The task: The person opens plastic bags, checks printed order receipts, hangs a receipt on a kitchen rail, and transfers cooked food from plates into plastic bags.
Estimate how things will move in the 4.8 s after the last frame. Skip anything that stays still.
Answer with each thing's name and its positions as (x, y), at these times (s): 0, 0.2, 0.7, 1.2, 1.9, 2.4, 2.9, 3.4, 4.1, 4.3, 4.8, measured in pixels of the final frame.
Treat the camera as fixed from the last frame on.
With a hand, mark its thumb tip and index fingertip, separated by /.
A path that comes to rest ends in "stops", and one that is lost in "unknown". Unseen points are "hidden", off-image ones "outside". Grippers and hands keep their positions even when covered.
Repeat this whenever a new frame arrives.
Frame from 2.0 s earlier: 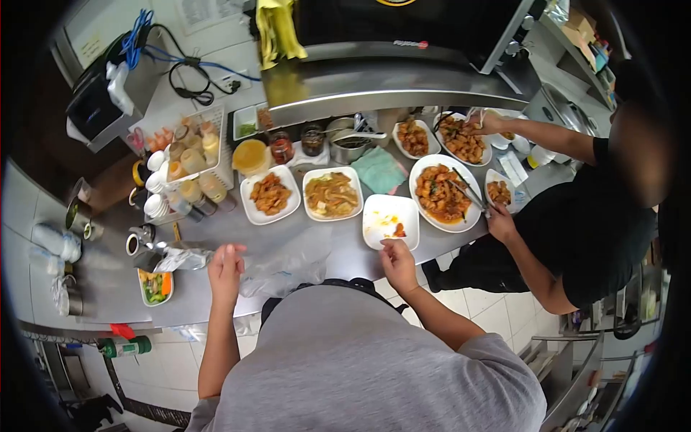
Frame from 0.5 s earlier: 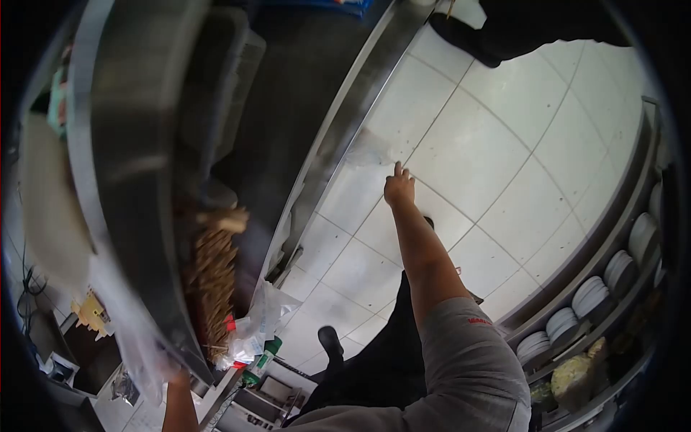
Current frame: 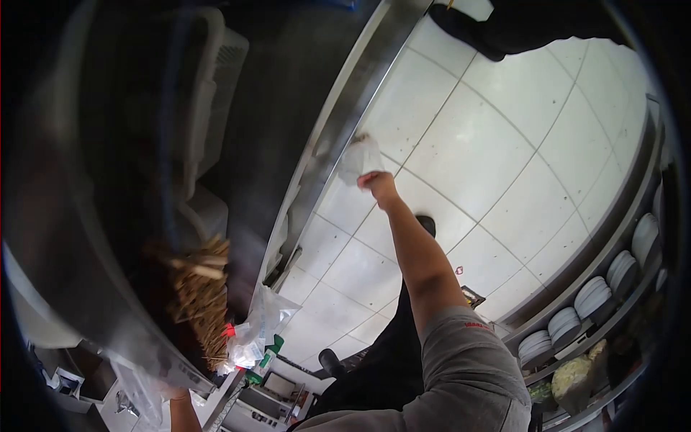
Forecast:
clear plastic food bag: (138, 389) (147, 350) (133, 401) (104, 406) stops
crumpled clear plastic bag: (360, 160) (369, 205) hidden (138, 407) (138, 407) (138, 407) (138, 407) (138, 407) (138, 407) (138, 407) hidden
left hand: (172, 366)/(160, 358) (160, 352)/(150, 340) (151, 407)/(152, 402) unknown
right hand: (361, 186)/(360, 181) (383, 241)/(383, 233) unknown

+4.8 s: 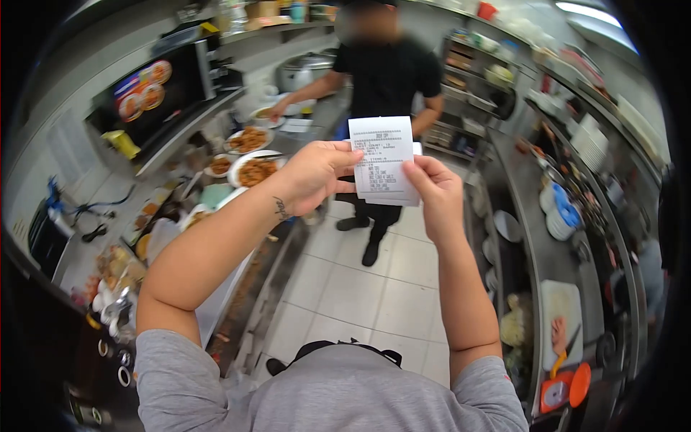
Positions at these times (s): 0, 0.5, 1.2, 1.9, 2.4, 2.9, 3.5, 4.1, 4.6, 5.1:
printed order receipt: (382, 157) (565, 238) hidden hidden hidden hidden hidden hidden hidden hidden
printed order receipt: hidden hidden (500, 318) (554, 367) hidden hidden hidden hidden hidden hidden
left hand: (364, 150)/(376, 155) (561, 226)/(561, 233) (495, 311)/(495, 312) (536, 368)/(543, 354) outside outside unknown
right hand: (410, 164)/(404, 160) (576, 244)/(567, 242) unknown

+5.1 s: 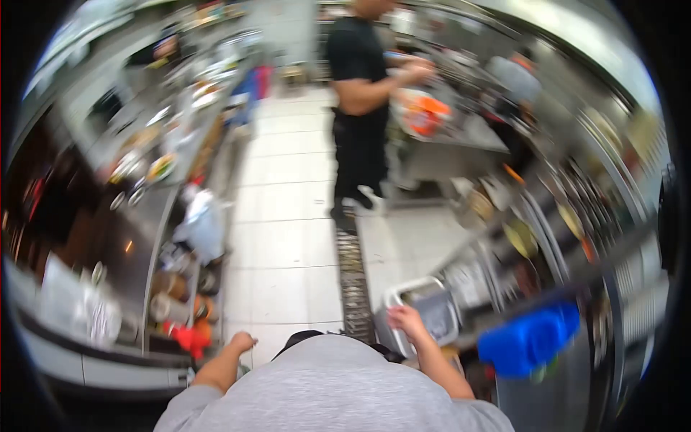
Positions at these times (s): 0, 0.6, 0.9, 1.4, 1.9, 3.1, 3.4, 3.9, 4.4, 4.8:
clear plastic food bag: hidden (187, 109) (187, 109) (187, 109) (186, 110) (183, 126) (181, 109) (179, 110) (176, 94) (173, 97)
square white plate of stir-fry: hidden hidden hidden (184, 110) (184, 110) (184, 110) (184, 110) (184, 102) (176, 106) (169, 104)
left hand: (258, 342)/(251, 347) (250, 280)/(251, 285) (213, 203)/(213, 206) (187, 101)/(181, 100) (196, 109)/(195, 112) (177, 127)/(171, 131) (174, 110)/(172, 108) (176, 113)/(170, 114) (186, 88)/(176, 87) (178, 98)/(164, 102)
right hand: (391, 313)/(389, 312) (333, 197)/(332, 198) (240, 133)/(239, 135) (234, 106)/(233, 108) (198, 97)/(198, 101) (185, 117)/(181, 121) (187, 105)/(185, 111) (193, 101)/(192, 104) (184, 100)/(180, 101) (174, 101)/(168, 102)

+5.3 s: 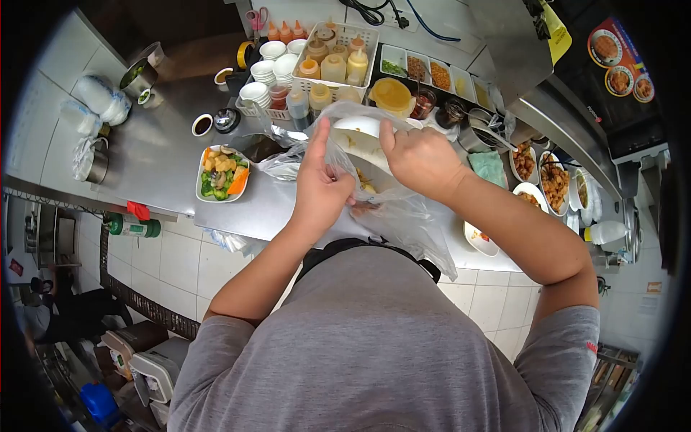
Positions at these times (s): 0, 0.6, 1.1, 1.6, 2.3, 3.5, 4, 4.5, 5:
clear plastic food bag: (373, 184) (390, 157) (402, 169) (336, 128) (415, 195) (365, 214) (365, 218) (366, 212) (354, 181)
crumpled clear plastic bag: (426, 243) (426, 243) (426, 243) (426, 243) (426, 243) (426, 243) (426, 243) (426, 243) (446, 230)
square white plate of stir-fry: (362, 146) (499, 226) (489, 222) stops
left hand: (346, 179)/(325, 123) (368, 204)/(335, 141) (393, 185)/(387, 167) (372, 193)/(368, 163) (414, 184)/(409, 177) (367, 193)/(367, 198) (357, 187)/(361, 186) (361, 189)/(354, 176) (426, 240)/(428, 225)
right hand: (405, 151)/(394, 123) (511, 244)/(508, 243) (434, 206)/(464, 164) (382, 212)/(356, 188) (489, 190)/(487, 180) (374, 196)/(379, 190) (361, 196)/(366, 195) (396, 221)/(407, 189) (462, 239)/(463, 231)

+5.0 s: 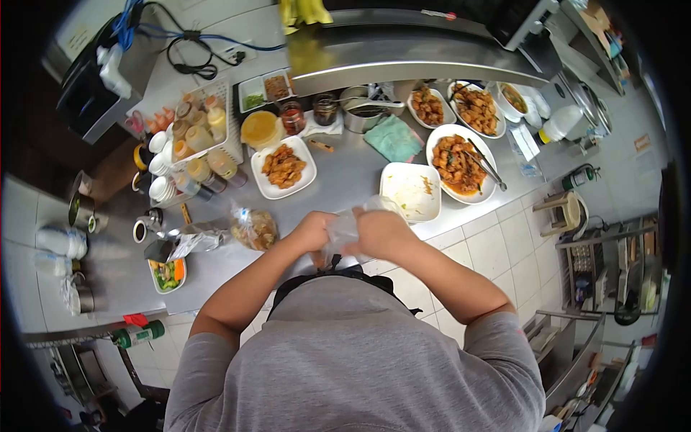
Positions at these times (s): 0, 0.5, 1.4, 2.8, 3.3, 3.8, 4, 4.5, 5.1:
clear plastic food bag: (253, 228) (253, 228) (253, 228) (265, 233) (447, 189) (560, 166) (556, 158) (505, 70) (476, 71)
crumpled clear plastic bag: (348, 229) (403, 213) (391, 188) (311, 240) (506, 158) hidden hidden hidden hidden
dark blue flask with black lid: hidden hidden hidden hidden hidden (518, 65) (504, 63) (474, 57) (470, 58)
left hand: (340, 245)/(340, 229) (347, 198)/(346, 187) (355, 177)/(356, 186) (274, 238)/(255, 227) (470, 217)/(458, 167) (524, 103)/(512, 76) (508, 71)/(491, 47) (487, 60)/(474, 45) (495, 70)/(480, 56)
right hand: (358, 233)/(361, 223) (408, 220)/(403, 218) (363, 179)/(366, 170) (322, 239)/(315, 226) (474, 186)/(444, 173) (570, 164)/(560, 156) (567, 154)/(557, 146) (522, 69)/(512, 65) (518, 81)/(512, 75)

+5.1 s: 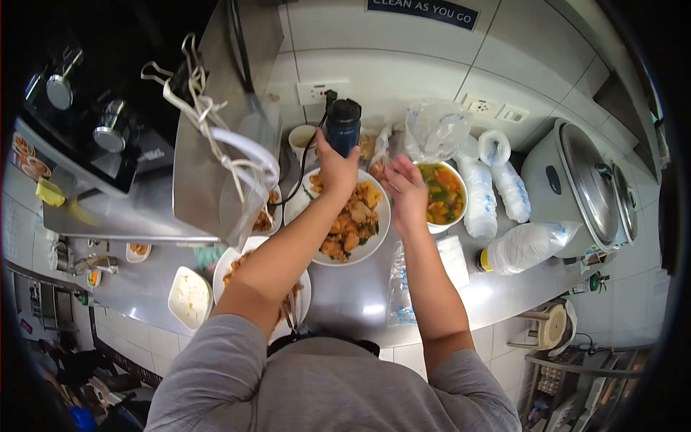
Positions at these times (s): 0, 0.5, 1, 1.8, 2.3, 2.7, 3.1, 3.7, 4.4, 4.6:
flat pack of plastic bags with blue print: (448, 262) (448, 262) (448, 262) (448, 262) (437, 267) (415, 284) (384, 333) hidden hidden hidden
left hand: (358, 154)/(323, 132) (241, 310)/(235, 292) (186, 334)/(171, 327) (159, 313)/(172, 313) (209, 325)/(217, 317) (271, 336)/(276, 328) (177, 356)/(178, 350) outside (202, 429)/(206, 430) (173, 420)/(177, 420)
right hand: (392, 175)/(398, 160) (365, 310)/(362, 304) (306, 319)/(306, 309) (288, 331)/(294, 316) (402, 294)/(421, 280) (403, 289)/(411, 275) (345, 328)/(339, 314) (153, 376)/(155, 372) (134, 345)/(134, 344) (110, 318)/(106, 311)

